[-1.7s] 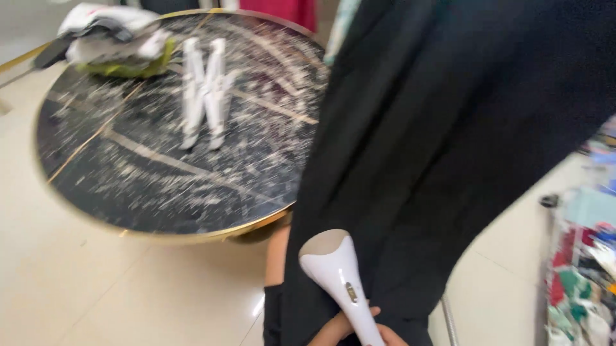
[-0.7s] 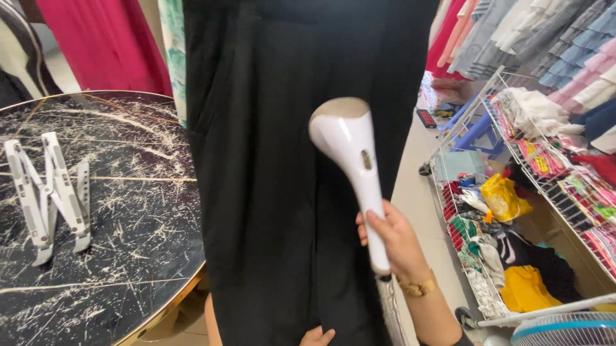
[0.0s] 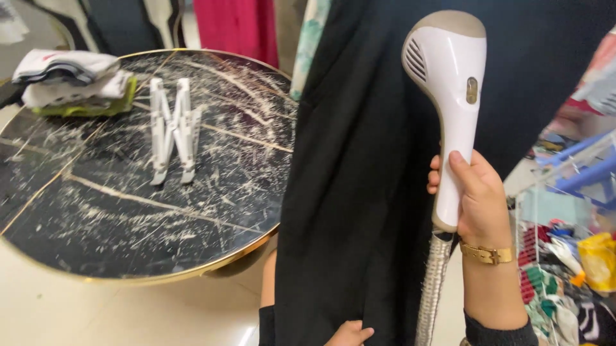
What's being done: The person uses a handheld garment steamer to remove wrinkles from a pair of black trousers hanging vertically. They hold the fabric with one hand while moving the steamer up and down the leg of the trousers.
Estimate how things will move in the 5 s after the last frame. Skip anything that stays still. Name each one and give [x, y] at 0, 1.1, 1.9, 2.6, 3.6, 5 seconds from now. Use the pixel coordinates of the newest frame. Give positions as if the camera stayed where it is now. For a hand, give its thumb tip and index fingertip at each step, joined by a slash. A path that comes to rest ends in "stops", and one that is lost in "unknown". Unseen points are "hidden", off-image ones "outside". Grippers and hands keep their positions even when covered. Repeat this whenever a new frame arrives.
white handheld garment steamer: [457, 106] [360, 152] [385, 143] [361, 246] [403, 264] [345, 269]
black trousers: [385, 159] [406, 154] [402, 172] [403, 168] [389, 166] [370, 184]
left hand: [373, 329]/[366, 337] [372, 321]/[363, 332] [371, 323]/[361, 331] [371, 322]/[364, 330] [326, 252]/[329, 244] [285, 187]/[289, 184]
right hand: [452, 153]/[444, 155] [365, 195]/[363, 197] [382, 186]/[381, 188] [369, 290]/[367, 283] [409, 309]/[402, 307] [360, 311]/[356, 307]

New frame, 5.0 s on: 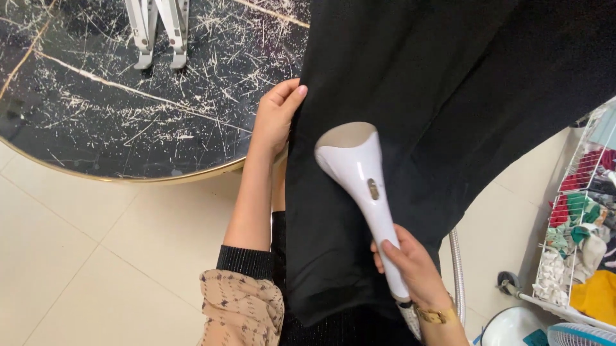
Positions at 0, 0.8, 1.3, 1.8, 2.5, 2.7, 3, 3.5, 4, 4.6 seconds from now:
white handheld garment steamer: [371, 195] [340, 243] [372, 210] [390, 221] [353, 249] [371, 251] [402, 256] [387, 252] [383, 252] [501, 256]
black trousers: [424, 91] [404, 111] [404, 109] [417, 111] [403, 119] [406, 123] [407, 122] [406, 119] [407, 124] [404, 128]
left hand: [305, 89]/[311, 84] [313, 90]/[316, 89] [313, 93]/[314, 94] [332, 149]/[326, 104] [284, 192]/[286, 196] [285, 190]/[287, 195] [288, 190]/[289, 198] [301, 214]/[294, 226] [286, 213]/[281, 209] [423, 248]/[421, 223]
right hand: [382, 242]/[376, 235] [367, 285]/[356, 278] [391, 247]/[379, 242] [406, 262]/[396, 259] [383, 288]/[371, 276] [402, 291]/[390, 281] [425, 295]/[418, 278] [417, 295]/[411, 272] [412, 294]/[407, 276] [502, 305]/[492, 295]

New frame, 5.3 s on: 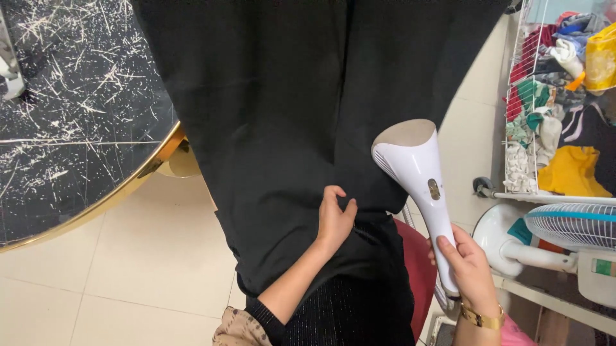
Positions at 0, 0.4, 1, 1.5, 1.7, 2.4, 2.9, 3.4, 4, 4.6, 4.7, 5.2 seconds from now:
white handheld garment steamer: [427, 192] [415, 192] [361, 148] [354, 179] [354, 172] [353, 146] [384, 166] [395, 162] [414, 155] [441, 107] [445, 100] [381, 162]
black trousers: [313, 91] [304, 90] [296, 84] [301, 81] [304, 76] [295, 80] [295, 86] [294, 83] [294, 79] [292, 73] stops
left hand: [352, 200]/[344, 198] [331, 184]/[325, 201] [323, 180]/[328, 194] stops
right hand: [439, 237]/[431, 231] [428, 234]/[421, 224] [381, 191]/[378, 175] [375, 216]/[373, 202] [375, 210]/[374, 195] [371, 187]/[370, 172] [400, 204]/[397, 193] [411, 199]/[405, 189] [429, 191]/[421, 184] [453, 152]/[441, 144] [455, 146]/[442, 139] [403, 199]/[395, 189]

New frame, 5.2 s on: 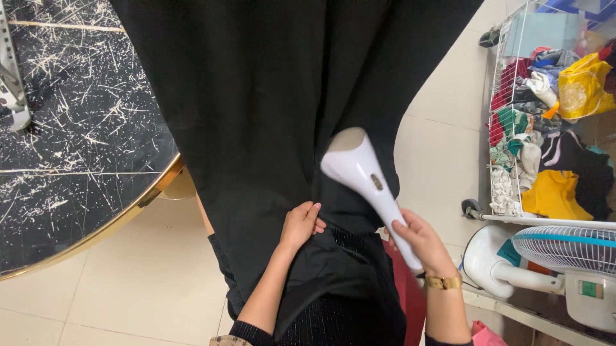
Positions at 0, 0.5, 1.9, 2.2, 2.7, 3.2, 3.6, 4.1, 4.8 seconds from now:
white handheld garment steamer: [372, 186] [391, 151] [362, 168] [359, 196] [376, 159] [439, 58] outside outside [391, 47]
black trousers: [289, 101] [288, 96] [293, 92] [299, 93] [297, 86] [294, 84] [297, 77] [301, 77] [297, 83]
right hand: [394, 223]/[386, 212] [407, 191]/[399, 183] [376, 210]/[373, 198] [374, 233]/[371, 222] [390, 201]/[387, 188] [444, 116]/[432, 118] [492, 65]/[471, 66] outside [401, 114]/[395, 107]

